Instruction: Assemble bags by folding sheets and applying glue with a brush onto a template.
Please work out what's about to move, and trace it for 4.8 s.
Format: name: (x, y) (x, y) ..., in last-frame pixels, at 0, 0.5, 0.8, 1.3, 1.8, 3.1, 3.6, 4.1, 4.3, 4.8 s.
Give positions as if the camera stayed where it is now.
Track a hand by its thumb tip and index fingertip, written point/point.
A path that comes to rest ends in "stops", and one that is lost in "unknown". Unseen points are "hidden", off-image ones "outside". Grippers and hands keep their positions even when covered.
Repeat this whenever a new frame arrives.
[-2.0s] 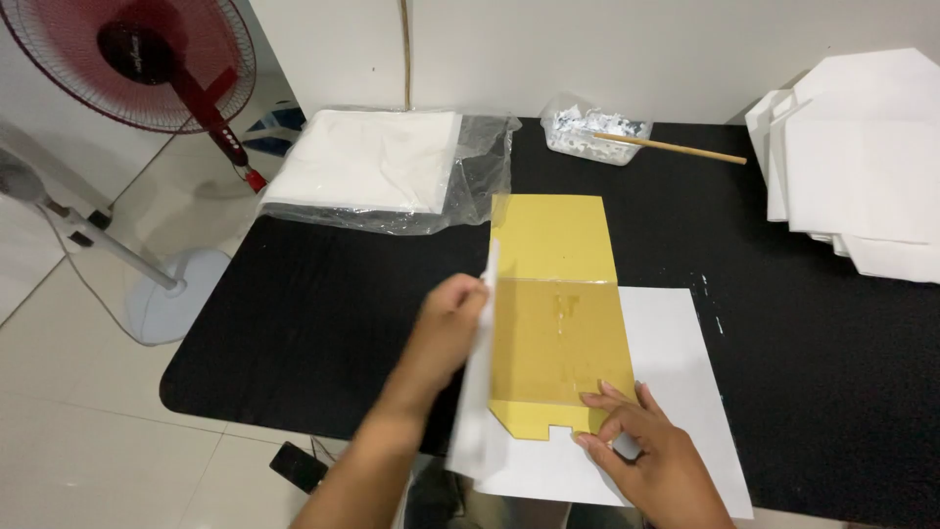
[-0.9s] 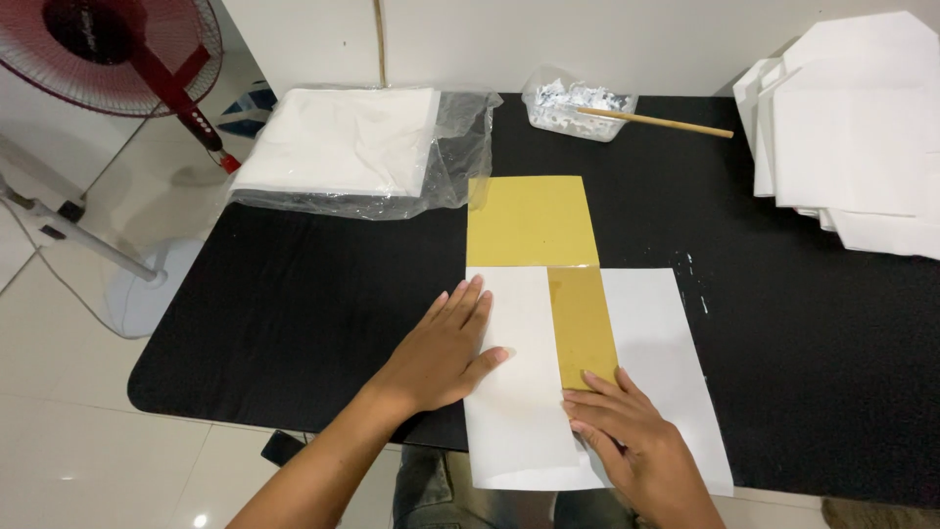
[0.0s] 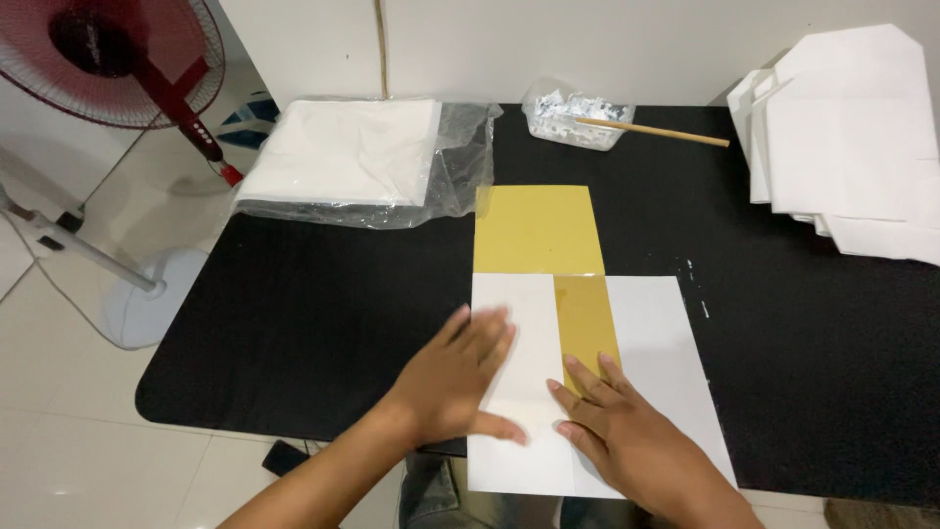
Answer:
white paper sheet: (590, 388) (593, 389) (598, 391) (597, 391) (601, 389) (564, 368) stops
yellow cardboard template: (546, 292) (546, 292) (546, 292) (546, 292) (546, 292) (548, 247) stops
left hand: (521, 443)/(510, 327) (507, 409)/(513, 354) (508, 392)/(514, 353) (505, 386)/(515, 343) (507, 384)/(519, 343) (536, 393)/(538, 286) (558, 352)/(566, 289) (557, 333)/(562, 281) (536, 343)/(530, 267) (554, 350)/(570, 299)
right hand: (565, 433)/(553, 386) (593, 391)/(588, 330) (626, 351)/(646, 289) (692, 393)/(716, 379) (701, 497)/(693, 514) (642, 307)/(600, 291) (612, 316)/(588, 289) (609, 335)/(599, 293) (599, 360)/(603, 302) (577, 369)/(589, 298)

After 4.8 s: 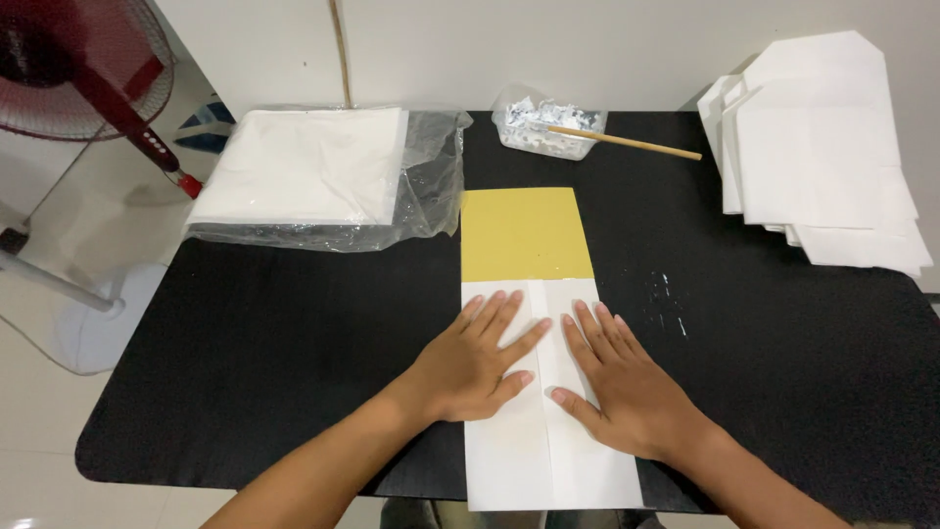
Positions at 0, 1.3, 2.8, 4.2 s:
white paper sheet: (543, 391) (543, 383) (590, 377) (591, 300)
yellow cardboard template: (526, 263) (536, 261) (540, 279) (533, 247)
wooden glue brush: (624, 141) (624, 141) (624, 141) (651, 80)
left hand: (531, 377)/(546, 323) (529, 357)/(557, 322) (586, 312)/(571, 269) (622, 275)/(614, 256)
right hand: (555, 395)/(565, 320) outside/(531, 493) (751, 380)/(790, 330) (689, 53)/(679, 63)

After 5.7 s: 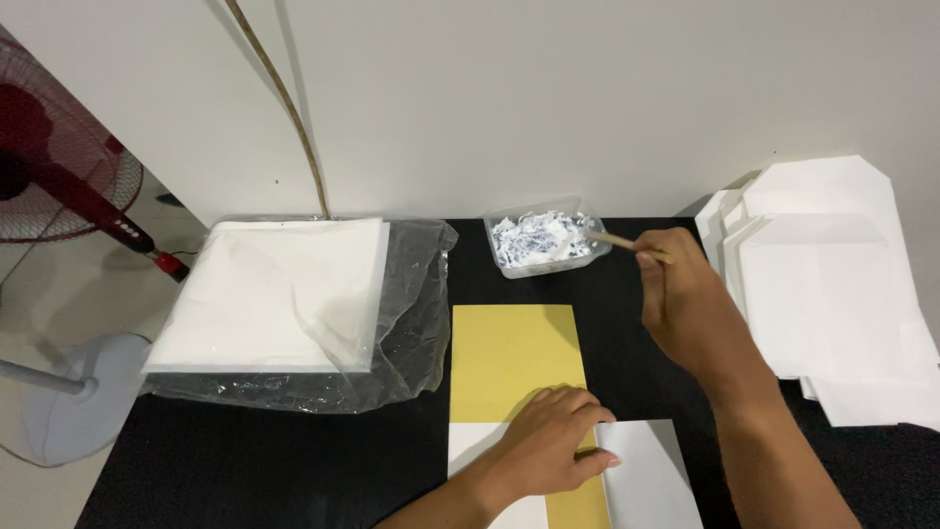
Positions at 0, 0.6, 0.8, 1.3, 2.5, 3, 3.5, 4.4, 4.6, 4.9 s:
white paper sheet: (585, 485) (584, 484) (584, 486) (585, 486) outside outside outside outside outside outside
wooden glue brush: (620, 242) (624, 242) (632, 233) (647, 234) outside outside outside outside outside outside
left hand: (618, 460)/(612, 422) (618, 460)/(612, 420) (619, 460)/(612, 423) (610, 438)/(615, 418) (621, 475)/(626, 454) stops
right hand: (646, 258)/(637, 251) (652, 252)/(642, 244) (669, 243)/(658, 237) (687, 237)/(677, 232) outside outside outside outside outside outside

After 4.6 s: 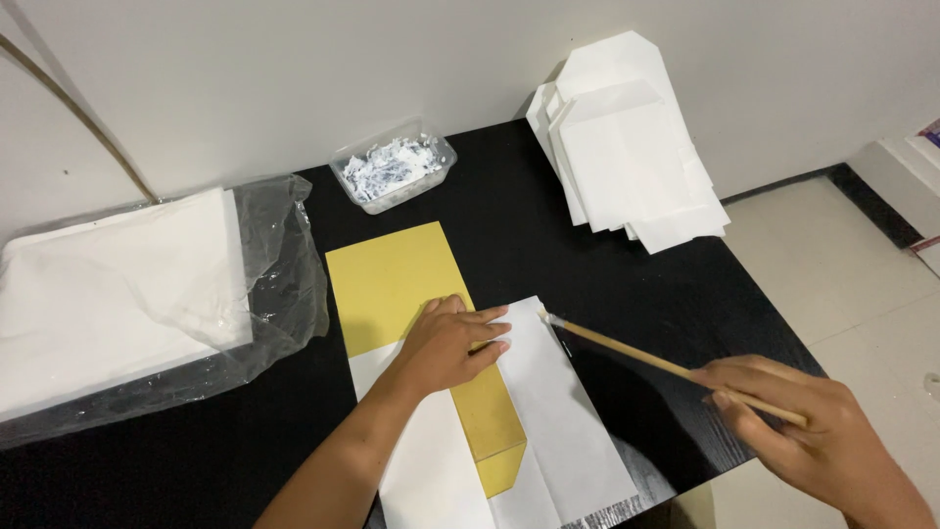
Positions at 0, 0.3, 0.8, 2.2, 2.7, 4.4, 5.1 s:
wooden glue brush: (673, 367) (711, 411) (684, 397) (796, 525) (736, 492) (748, 331) (457, 155)
right hand: (719, 402)/(696, 386) (764, 439)/(735, 428) (744, 424)/(722, 414) outside outside/(762, 518) (835, 383)/(797, 371) (471, 159)/(470, 153)

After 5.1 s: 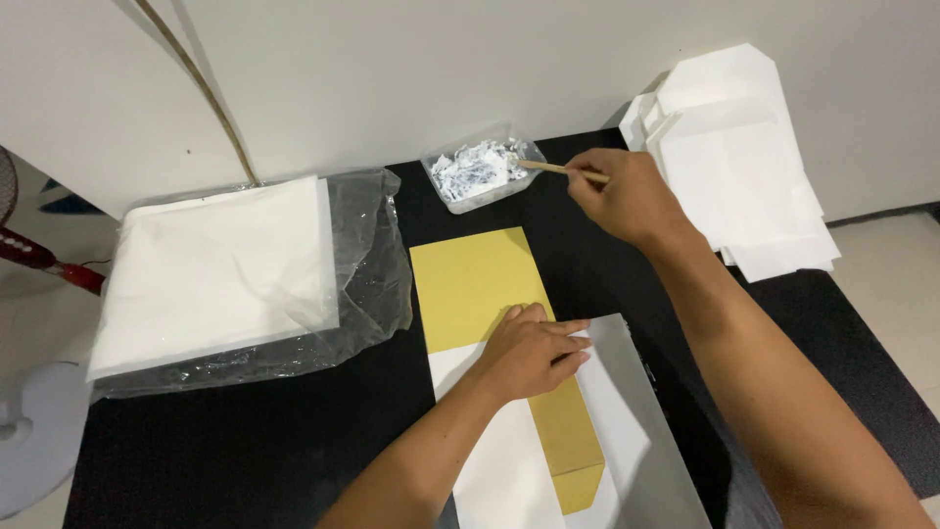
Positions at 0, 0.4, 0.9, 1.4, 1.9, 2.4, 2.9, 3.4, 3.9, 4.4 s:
white paper sheet: (566, 438) (567, 437) (567, 437) (557, 450) stops
wooden glue brush: (558, 169) (566, 167) (633, 173) (842, 518) outside outside outside outside outside outside
right hand: (573, 174)/(571, 168) (587, 170)/(578, 166) (688, 182)/(676, 179) outside outside outside outside outside outside outside

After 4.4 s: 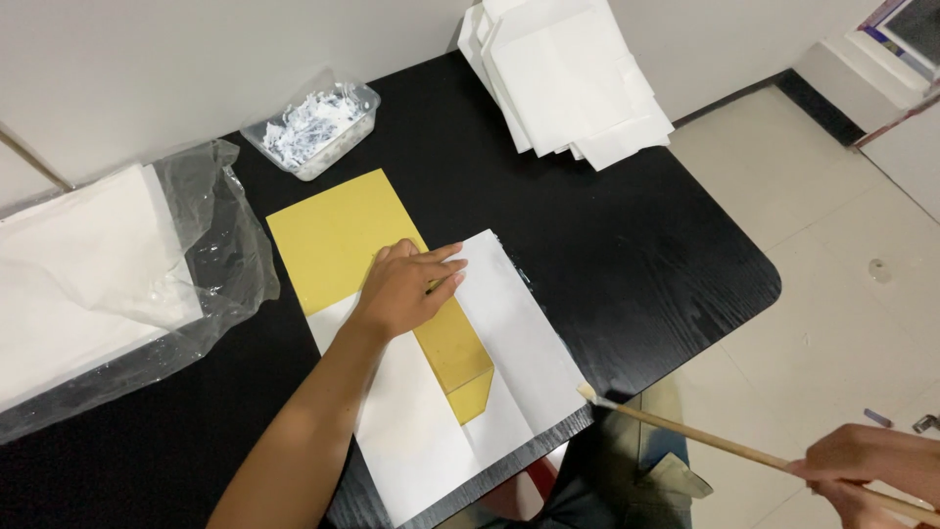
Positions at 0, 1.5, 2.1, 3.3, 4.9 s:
wooden glue brush: (758, 454) (615, 304) (697, 402) (590, 280) (665, 372)
right hand: (787, 471)/(820, 490) (654, 333)/(637, 315) (728, 431)/(708, 419) (623, 307)/(606, 292) (695, 404)/(673, 384)

